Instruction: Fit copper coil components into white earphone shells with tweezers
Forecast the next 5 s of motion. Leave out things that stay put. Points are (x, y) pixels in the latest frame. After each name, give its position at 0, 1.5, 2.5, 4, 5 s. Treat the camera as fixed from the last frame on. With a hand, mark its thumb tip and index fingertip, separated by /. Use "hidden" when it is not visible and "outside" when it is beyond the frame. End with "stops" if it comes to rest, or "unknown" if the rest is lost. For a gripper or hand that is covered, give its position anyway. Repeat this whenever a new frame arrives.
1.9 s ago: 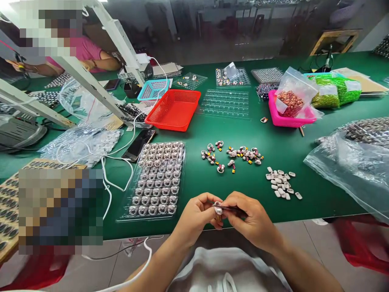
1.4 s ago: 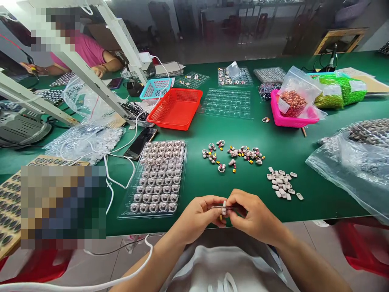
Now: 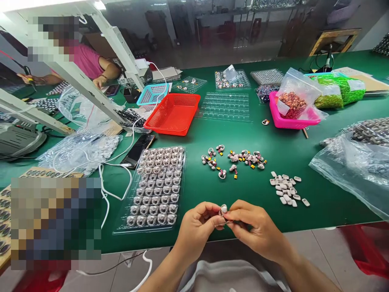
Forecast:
metal tweezers: (238, 222) (253, 212) (257, 223) (257, 215) (241, 211)
white clip earphone shell with wired parts: (223, 211) (220, 221) (216, 216) (216, 221) (219, 220)
left hand: (228, 218)/(224, 215) (223, 217)/(224, 210) (219, 213)/(218, 207) (222, 219)/(221, 217) (218, 217)/(222, 214)
right hand: (231, 224)/(222, 225) (247, 215)/(234, 214) (245, 224)/(238, 218) (246, 215)/(233, 217) (224, 221)/(224, 221)

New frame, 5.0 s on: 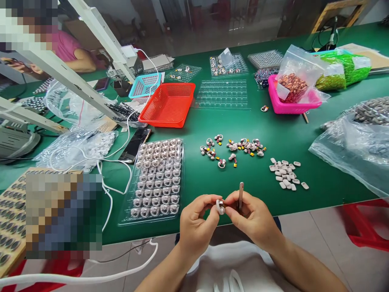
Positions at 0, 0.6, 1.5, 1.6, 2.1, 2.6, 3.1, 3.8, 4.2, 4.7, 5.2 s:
metal tweezers: (241, 197) (236, 188) (244, 192) (245, 190) (241, 187) (238, 190) (241, 193) (238, 196) (285, 187) (288, 174) (273, 184)
white clip earphone shell with wired parts: (220, 207) (223, 206) (223, 202) (223, 201) (226, 203) (225, 205) (224, 206) (218, 209) (213, 207) (236, 190) (225, 187)
left hand: (218, 204)/(222, 201) (219, 206)/(228, 195) (222, 202)/(225, 194) (222, 202)/(226, 194) (224, 205)/(227, 199) (224, 206)/(226, 200) (225, 207)/(225, 200) (221, 208)/(222, 204) (220, 204)/(218, 201) (243, 188)/(242, 190) (228, 186)/(232, 184)
right hand: (225, 207)/(225, 207) (225, 208)/(227, 205) (226, 202)/(227, 202) (226, 201)/(228, 201) (225, 202)/(228, 202) (225, 207)/(227, 202) (227, 205)/(226, 202) (226, 211)/(224, 207) (274, 192)/(265, 191) (284, 173)/(278, 172) (261, 181)/(255, 179)

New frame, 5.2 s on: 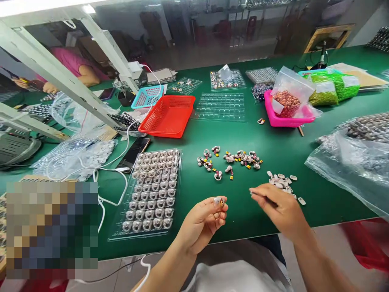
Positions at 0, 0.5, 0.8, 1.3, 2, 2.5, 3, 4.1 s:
metal tweezers: (267, 200) (241, 221) (237, 214) (234, 207) (233, 211) (276, 181) (265, 206) (239, 222)
white clip earphone shell with wired parts: (219, 203) (222, 216) (224, 220) (225, 217) (224, 219) (224, 206) hidden (215, 218)
small white oval cover: hidden hidden hidden hidden hidden (262, 175) (247, 204) (224, 217)
left hand: (222, 202)/(226, 199) (221, 217)/(225, 209) (218, 221)/(229, 208) (218, 220)/(226, 213) (220, 219)/(224, 214) (229, 205)/(226, 200) unknown
right hand: (256, 196)/(250, 194) (229, 219)/(222, 212) (226, 218)/(222, 220) (225, 214)/(221, 214) (222, 216)/(221, 220) (264, 171)/(258, 167) (249, 207)/(246, 204) (227, 221)/(226, 219)

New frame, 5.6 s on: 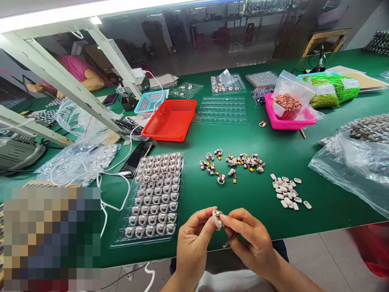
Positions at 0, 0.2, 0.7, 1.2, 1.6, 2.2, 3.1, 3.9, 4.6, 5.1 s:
metal tweezers: (231, 239) (228, 239) (225, 241) (246, 223) (249, 223) (249, 230) (249, 225) (247, 219) (231, 238) (236, 242)
white clip earphone shell with wired parts: (217, 219) (216, 218) (218, 220) (220, 221) (221, 225) (223, 233) (224, 231) (230, 230) (226, 225) (229, 227)
small white oval cover: (221, 217) (221, 217) (222, 218) (229, 221) (229, 226) (226, 231) (227, 227) (228, 227) (224, 222) (226, 224)
left hand: (216, 216)/(216, 211) (216, 216)/(216, 211) (219, 218)/(217, 213) (222, 219)/(221, 215) (222, 222)/(222, 218) (223, 230)/(225, 222) (221, 234)/(229, 219) (226, 233)/(231, 222) (224, 224)/(223, 218) (229, 227)/(226, 222)
right hand: (232, 232)/(220, 219) (231, 232)/(220, 219) (234, 229)/(221, 220) (234, 224)/(230, 217) (234, 228)/(230, 226) (232, 232)/(227, 229) (231, 227)/(231, 233) (232, 225)/(228, 225) (232, 231)/(224, 220) (232, 230)/(227, 222)

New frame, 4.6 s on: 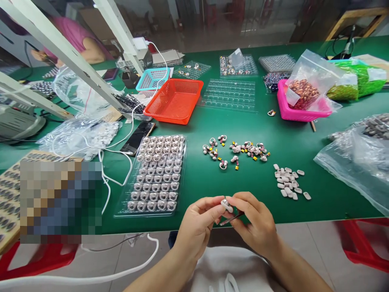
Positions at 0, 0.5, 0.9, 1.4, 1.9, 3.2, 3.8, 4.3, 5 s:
metal tweezers: (232, 218) (236, 222) (238, 219) (231, 219) (249, 216) (254, 224) (267, 242) (242, 224) (217, 206)
white clip earphone shell with wired parts: (227, 206) (230, 208) (230, 207) (229, 206) (229, 225) (239, 225) (238, 234) (223, 212) (154, 164)
small white oval cover: (225, 204) (227, 205) (228, 205) (227, 203) (230, 220) (232, 221) (232, 228) (222, 209) hidden
left hand: (226, 205)/(224, 200) (230, 208)/(227, 203) (231, 208)/(227, 203) (229, 208)/(229, 201) (233, 222)/(227, 209) (241, 246)/(230, 199) (239, 240)/(239, 210) (236, 236)/(227, 201) (156, 162)/(163, 159)
right hand: (233, 213)/(226, 201) (232, 212)/(229, 204) (235, 211)/(230, 204) (233, 210)/(227, 202) (234, 223)/(228, 216) (233, 228)/(225, 219) (233, 231)/(226, 228) (228, 212)/(219, 207) (222, 206)/(211, 195)

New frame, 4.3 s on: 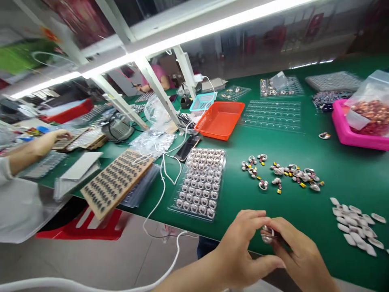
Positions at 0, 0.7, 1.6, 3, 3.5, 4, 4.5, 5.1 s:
metal tweezers: (292, 254) (260, 225) (271, 174) (290, 227) (292, 236) (284, 232) (281, 225) (291, 238)
white clip earphone shell with wired parts: (267, 234) (202, 172) hidden hidden hidden hidden hidden hidden
left hand: (283, 265)/(273, 223) (203, 171)/(209, 169) (263, 226)/(273, 224) (273, 235)/(276, 241) (272, 228)/(278, 235) (276, 240)/(277, 244) (275, 237)/(275, 245) (277, 247)/(274, 241)
right hand: (272, 237)/(262, 228) (265, 227)/(255, 212) (281, 182)/(274, 177) (273, 233)/(270, 233) (273, 231)/(272, 236) (274, 243)/(277, 247) (274, 235)/(275, 242) (279, 240)/(274, 242)

